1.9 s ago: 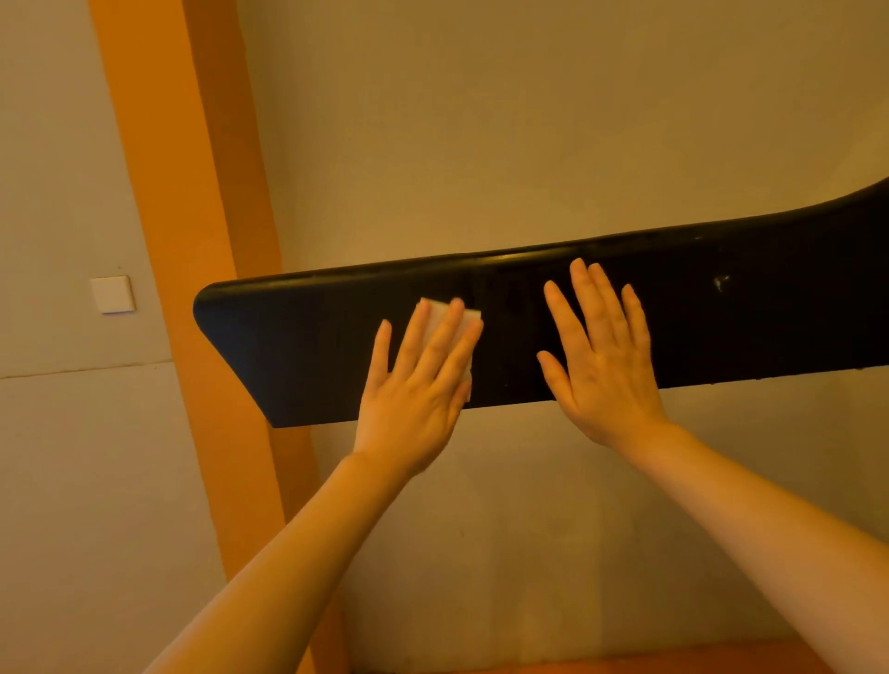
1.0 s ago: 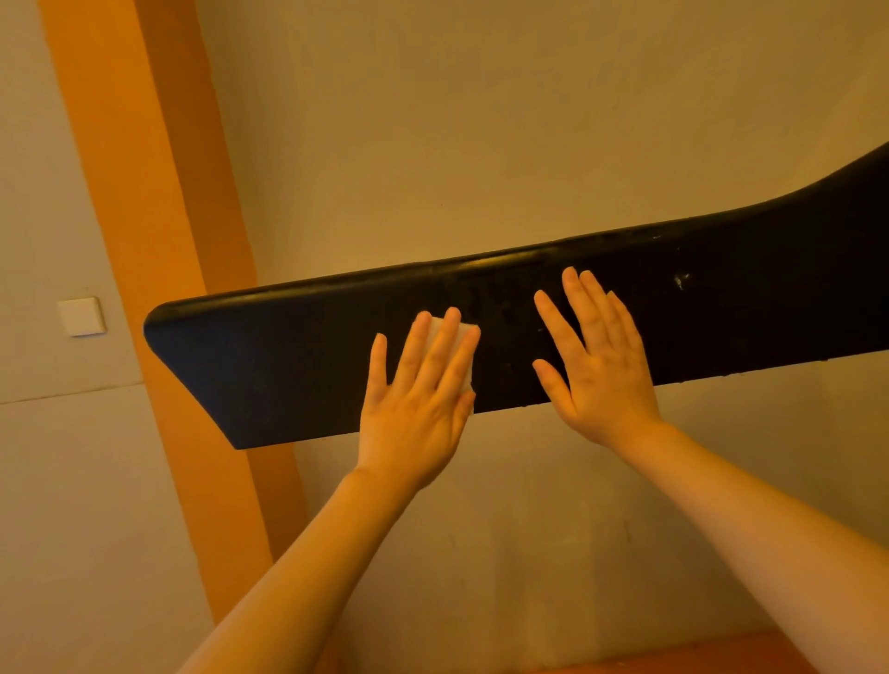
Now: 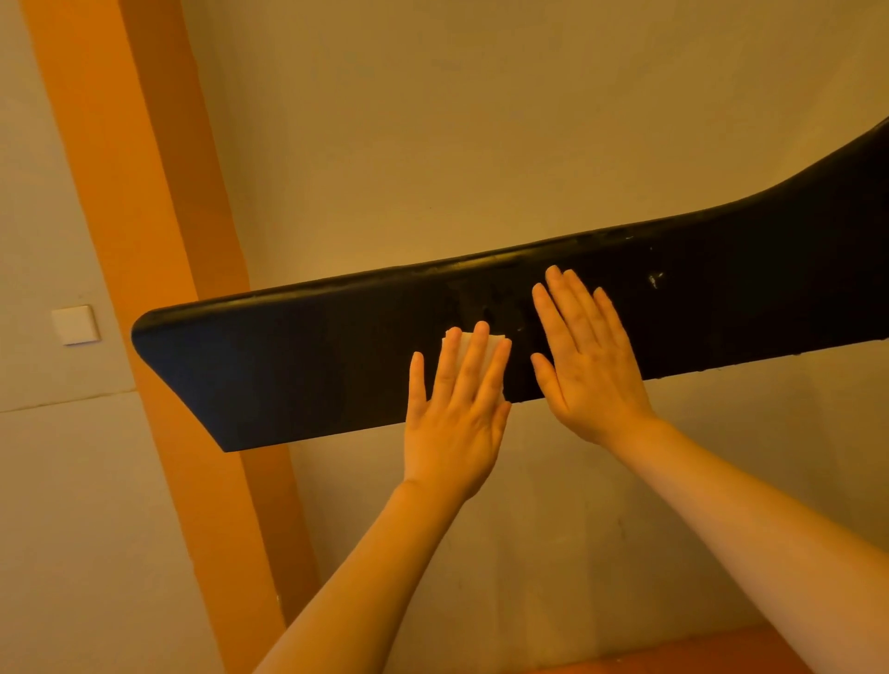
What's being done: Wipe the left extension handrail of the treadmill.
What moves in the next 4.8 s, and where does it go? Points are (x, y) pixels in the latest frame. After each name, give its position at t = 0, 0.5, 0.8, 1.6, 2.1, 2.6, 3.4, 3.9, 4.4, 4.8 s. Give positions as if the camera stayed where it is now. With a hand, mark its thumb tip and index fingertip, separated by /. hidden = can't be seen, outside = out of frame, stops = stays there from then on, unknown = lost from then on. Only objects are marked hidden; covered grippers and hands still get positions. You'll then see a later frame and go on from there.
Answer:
folded white wipe: (472, 372) (460, 319) (483, 338) (512, 360) (527, 343) (527, 345) (552, 342) (524, 340) (557, 347) (549, 284)
left hand: (504, 396)/(495, 334) (490, 348)/(482, 281) (501, 362)/(504, 296) (539, 390)/(545, 329) (555, 374)/(554, 307) (552, 377)/(551, 308) (576, 376)/(577, 305) (545, 367)/(546, 297) (581, 377)/(581, 308) (575, 318)/(571, 243)
right hand: (532, 343)/(541, 279) (572, 340)/(579, 275) (575, 348)/(587, 283) (575, 346)/(587, 283) (595, 350)/(623, 281) (595, 350)/(621, 281) (596, 349)/(620, 282) (599, 350)/(623, 281) (605, 350)/(625, 281) (607, 350)/(629, 279)

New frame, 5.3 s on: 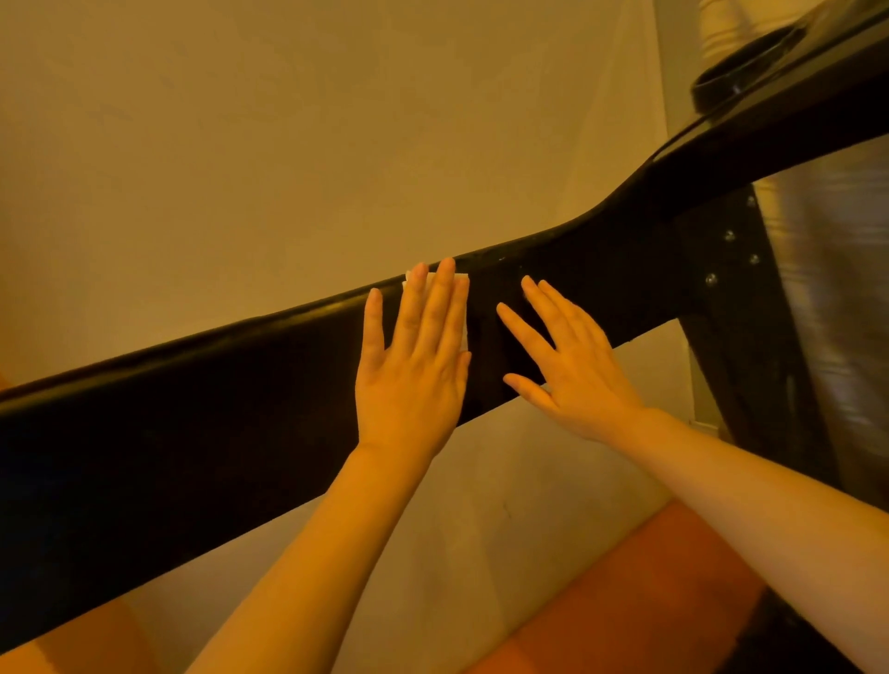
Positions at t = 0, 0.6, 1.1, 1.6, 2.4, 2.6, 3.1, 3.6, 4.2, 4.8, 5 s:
folded white wipe: (436, 314) (442, 312) (502, 279) (506, 291) (438, 368) (456, 364) (428, 411) (517, 350) (525, 290) (518, 281) (550, 253)
left hand: (470, 343)/(456, 267) (465, 334)/(447, 266) (521, 296)/(518, 233) (529, 314)/(526, 251) (462, 381)/(434, 323) (485, 375)/(457, 319) (455, 423)/(428, 367) (538, 369)/(528, 311) (543, 311)/(535, 251) (541, 299)/(524, 239) (567, 272)/(563, 212)
right hand: (504, 366)/(504, 298) (531, 335)/(529, 274) (541, 331)/(544, 265) (543, 330)/(550, 262) (559, 328)/(561, 268) (560, 330)/(560, 270) (560, 329)/(561, 270) (575, 321)/(576, 263) (590, 307)/(598, 251) (617, 302)/(624, 251) (620, 302)/(623, 251)

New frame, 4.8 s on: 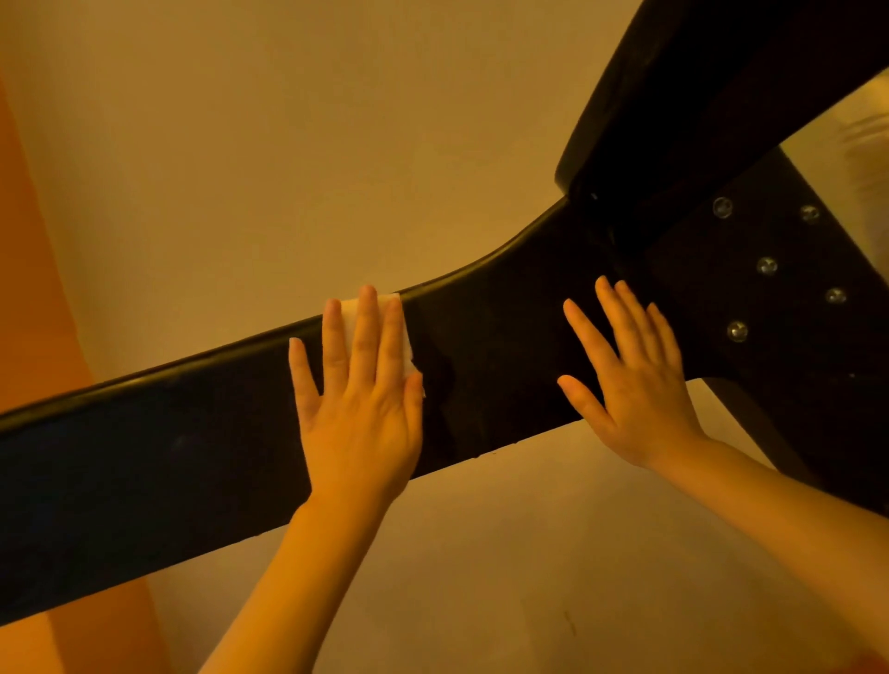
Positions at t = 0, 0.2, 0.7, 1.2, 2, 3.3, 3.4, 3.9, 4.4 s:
folded white wipe: (376, 345) (427, 310) (421, 420) (462, 345) (503, 309) (585, 280) (585, 282) (607, 293) (609, 312)
left hand: (413, 365)/(384, 296) (458, 331)/(439, 260) (450, 450)/(436, 378) (490, 370)/(475, 301) (535, 342)/(519, 267) (613, 323)/(610, 254) (605, 319)/(603, 253) (634, 326)/(632, 253) (638, 348)/(639, 274)
right hand: (561, 366)/(573, 299) (561, 366)/(570, 299) (575, 381)/(580, 315) (583, 375)/(588, 309) (616, 372)/(625, 307) (661, 364)/(677, 301) (675, 367)/(690, 303) (691, 367)/(695, 309) (696, 373)/(700, 315)

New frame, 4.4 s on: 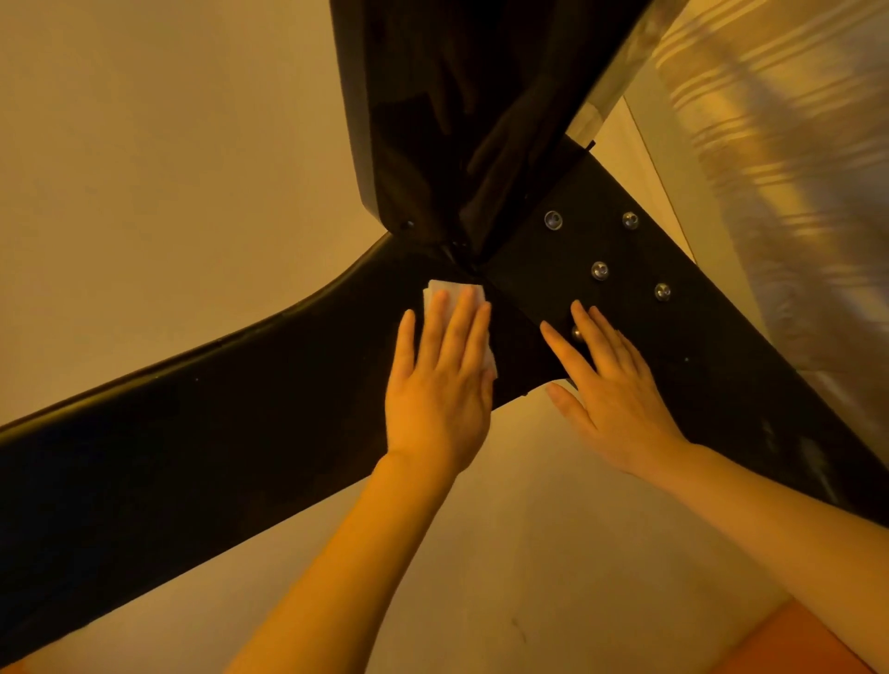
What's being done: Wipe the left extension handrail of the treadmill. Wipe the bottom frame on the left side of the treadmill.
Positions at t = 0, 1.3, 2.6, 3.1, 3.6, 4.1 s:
folded white wipe: (457, 329) (519, 313) (574, 324) (575, 324) (615, 341) (626, 363)
left hand: (489, 360)/(477, 290) (547, 339)/(532, 275) (584, 355)/(570, 325) (545, 348)/(537, 316) (556, 349)/(556, 296) (625, 316)/(631, 263)
right hand: (547, 377)/(549, 321) (618, 395)/(636, 338) (598, 373)/(598, 321) (578, 350)/(587, 303) (610, 366)/(620, 317) (613, 380)/(624, 344)

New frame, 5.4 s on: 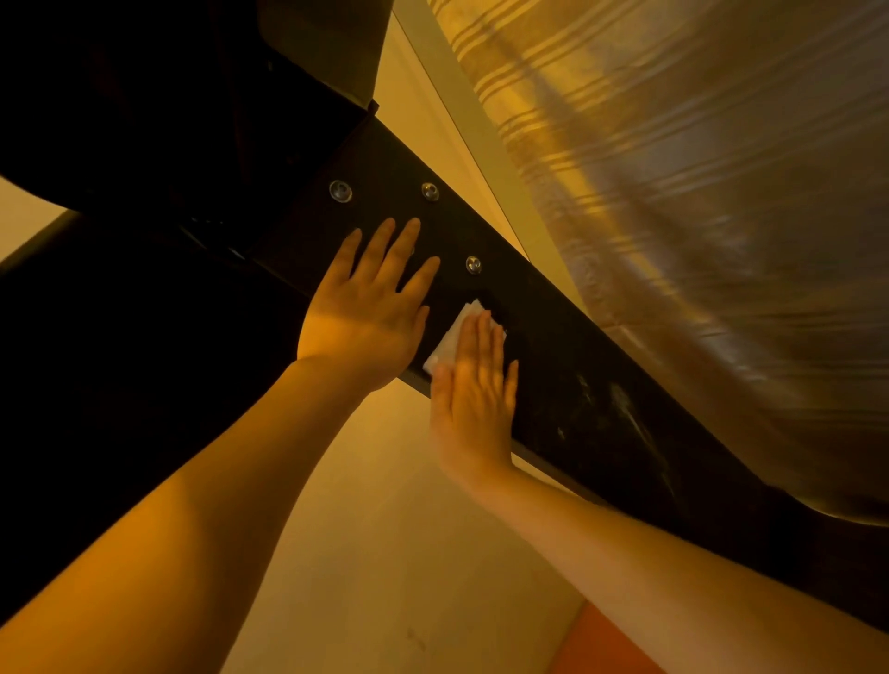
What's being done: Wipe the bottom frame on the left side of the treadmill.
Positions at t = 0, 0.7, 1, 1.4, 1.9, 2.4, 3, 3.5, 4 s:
folded white wipe: (464, 343) (496, 284) (475, 318) (490, 292) (505, 288) (499, 343) (516, 352) (520, 354) (528, 310)
left hand: (436, 299)/(437, 238) (437, 298)/(439, 238) (438, 297)/(438, 238) (438, 299)/(439, 240) (462, 292)/(466, 235) (462, 295)/(467, 238) (460, 294)/(465, 240) (478, 329)/(487, 280) (484, 328)/(496, 281)
right hand: (443, 359)/(472, 313) (469, 289)/(506, 253) (454, 337)/(479, 288) (462, 306)/(491, 263) (482, 302)/(508, 258) (484, 361)/(500, 314) (495, 364)/(519, 323) (503, 366)/(524, 327) (510, 320)/(536, 284)

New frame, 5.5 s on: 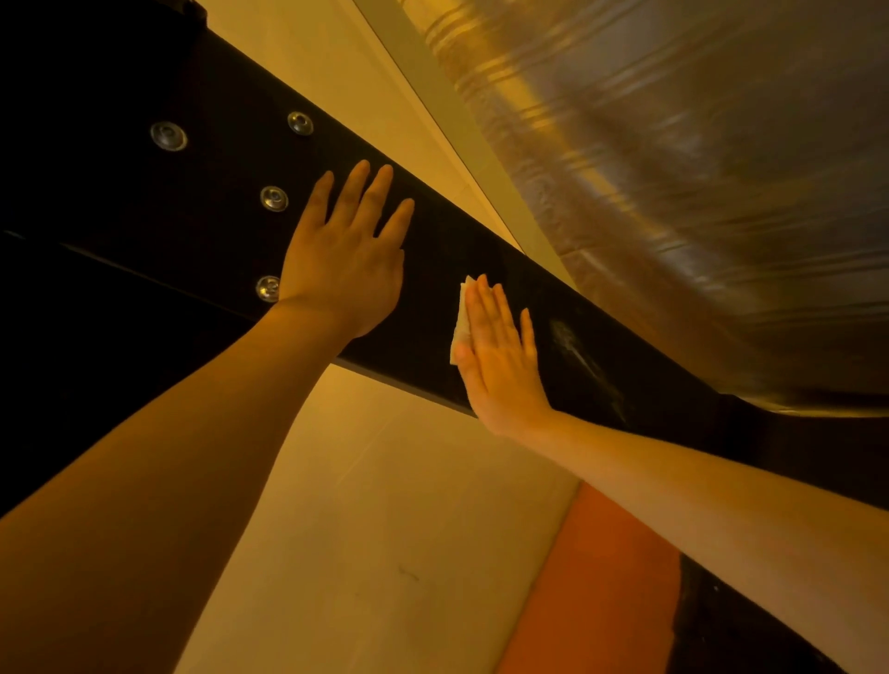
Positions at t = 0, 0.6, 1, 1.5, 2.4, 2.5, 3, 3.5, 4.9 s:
folded white wipe: (475, 324) (480, 337) (469, 374) (482, 371) (515, 276) (516, 304) (520, 334) (517, 349) (526, 324)
left hand: (406, 239)/(407, 179) (437, 273)/(438, 217) (441, 274)/(440, 217) (446, 273)/(444, 216) (483, 269)/(489, 217) stops
right hand: (461, 334)/(471, 283) (464, 347)/(487, 300) (454, 392)/(475, 337) (466, 388)/(490, 337) (502, 279)/(521, 242) (504, 314)/(521, 273) (510, 344)/(530, 305) (509, 359)/(527, 318) (515, 332)/(532, 294)

